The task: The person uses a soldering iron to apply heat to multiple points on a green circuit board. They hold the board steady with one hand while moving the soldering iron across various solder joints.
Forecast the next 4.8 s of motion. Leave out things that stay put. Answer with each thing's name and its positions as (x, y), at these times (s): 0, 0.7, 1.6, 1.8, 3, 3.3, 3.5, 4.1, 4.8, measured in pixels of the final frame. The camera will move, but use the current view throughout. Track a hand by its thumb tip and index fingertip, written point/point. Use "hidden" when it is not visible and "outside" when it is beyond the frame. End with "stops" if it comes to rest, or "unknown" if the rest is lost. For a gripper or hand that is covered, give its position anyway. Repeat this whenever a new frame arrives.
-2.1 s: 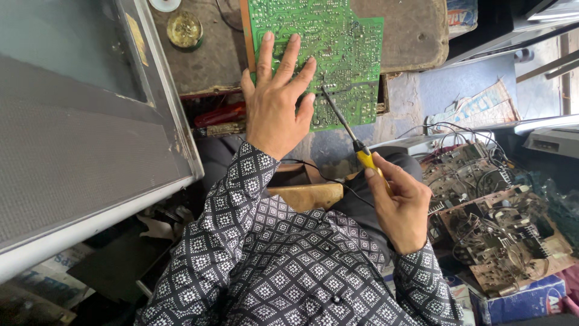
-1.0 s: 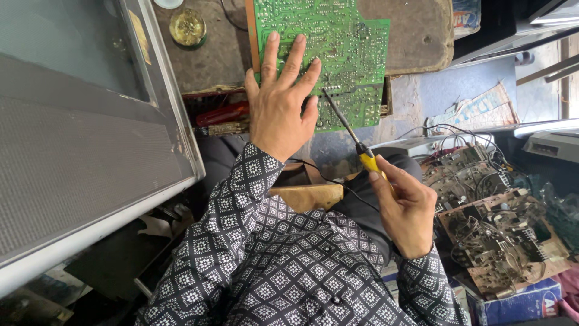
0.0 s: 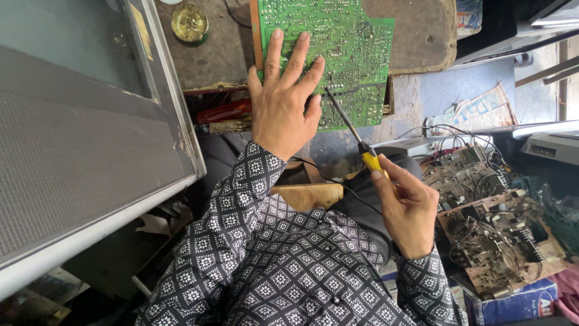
yellow-handled soldering iron: (367, 155) (382, 144) (378, 152) (374, 152) (369, 155) (370, 155) (369, 155) (368, 154) (370, 159)
right hand: (378, 175)/(383, 156) (394, 163)/(395, 143) (390, 170)/(395, 150) (385, 169)/(389, 151) (380, 173)/(384, 154) (379, 174)/(386, 155) (379, 173)/(384, 155) (378, 174)/(384, 155) (381, 179)/(388, 159)

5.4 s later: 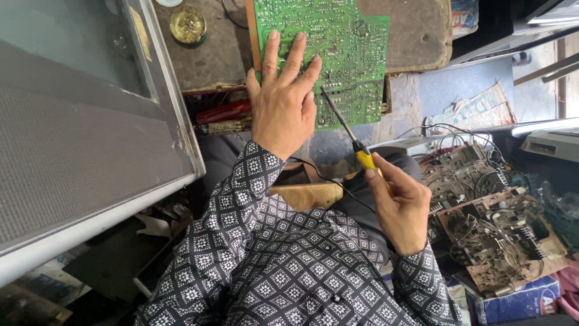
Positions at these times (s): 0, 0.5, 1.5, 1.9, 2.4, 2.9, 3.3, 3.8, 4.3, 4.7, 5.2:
yellow-handled soldering iron: (362, 154) (360, 155) (359, 156) (360, 158) (359, 157) (358, 155) (369, 149) (372, 148) stops
left hand: (307, 95)/(320, 65) (307, 96)/(309, 37) stops
right hand: (372, 173)/(377, 154) (370, 174)/(375, 156) (369, 175)/(374, 157) (368, 176)/(374, 157) (367, 176)/(373, 156) (368, 175)/(375, 156) (376, 170)/(380, 150) (379, 170)/(382, 151) stops

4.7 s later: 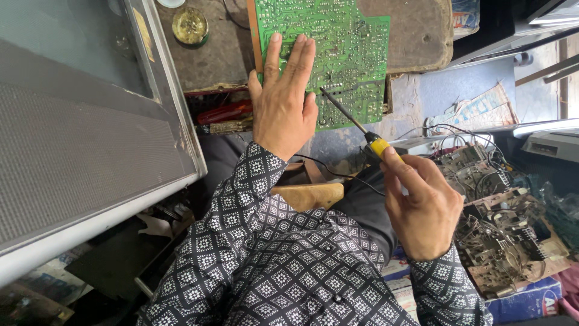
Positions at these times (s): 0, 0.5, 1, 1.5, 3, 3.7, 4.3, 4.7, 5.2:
yellow-handled soldering iron: (377, 144) (374, 146) (366, 153) (362, 151) (360, 156) (358, 155) (360, 155) (360, 156) (362, 147)
right hand: (386, 167)/(387, 148) (382, 168)/(386, 147) (376, 173)/(382, 154) (372, 168)/(376, 151) (369, 173)/(374, 154) (369, 173)/(374, 155) (370, 173)/(375, 154) (370, 174)/(374, 155) (374, 167)/(380, 148)

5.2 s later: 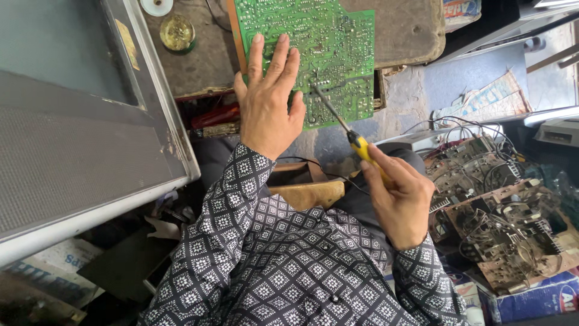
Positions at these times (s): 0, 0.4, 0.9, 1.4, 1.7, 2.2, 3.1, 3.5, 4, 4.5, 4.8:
yellow-handled soldering iron: (357, 144) (394, 148) (243, 75) (314, 120) (383, 153) (364, 148) (365, 153) (359, 156) (357, 154) (364, 150) (371, 144)
left hand: (295, 94)/(295, 50) (295, 92)/(299, 54) (256, 174)/(258, 149) (255, 163)/(242, 132) (294, 108)/(238, 63) (292, 97)/(237, 58) (297, 107)/(241, 69) (295, 110)/(239, 74) (294, 107)/(238, 69) stops
right hand: (370, 164)/(376, 144) (399, 167)/(406, 149) (258, 94)/(255, 73) (333, 149)/(330, 121) (392, 174)/(400, 155) (375, 167)/(381, 148) (373, 170)/(379, 152) (366, 171)/(372, 154) (364, 171)/(369, 152) (374, 169)/(379, 150) (380, 164)/(384, 148)

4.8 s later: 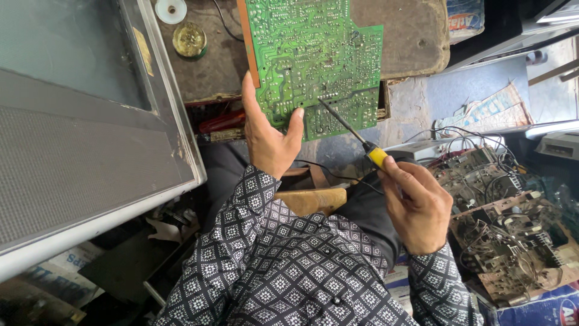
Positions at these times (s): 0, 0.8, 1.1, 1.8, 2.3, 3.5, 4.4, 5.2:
yellow-handled soldering iron: (375, 153) (382, 145) (382, 145) (367, 158) (363, 157) (361, 157) (363, 158) (370, 155)
right hand: (383, 173)/(387, 157) (393, 165)/(395, 146) (393, 164)/(395, 146) (377, 177)/(383, 159) (373, 172)/(376, 156) (371, 174)/(376, 157) (372, 175)/(377, 158) (380, 172)/(388, 153)

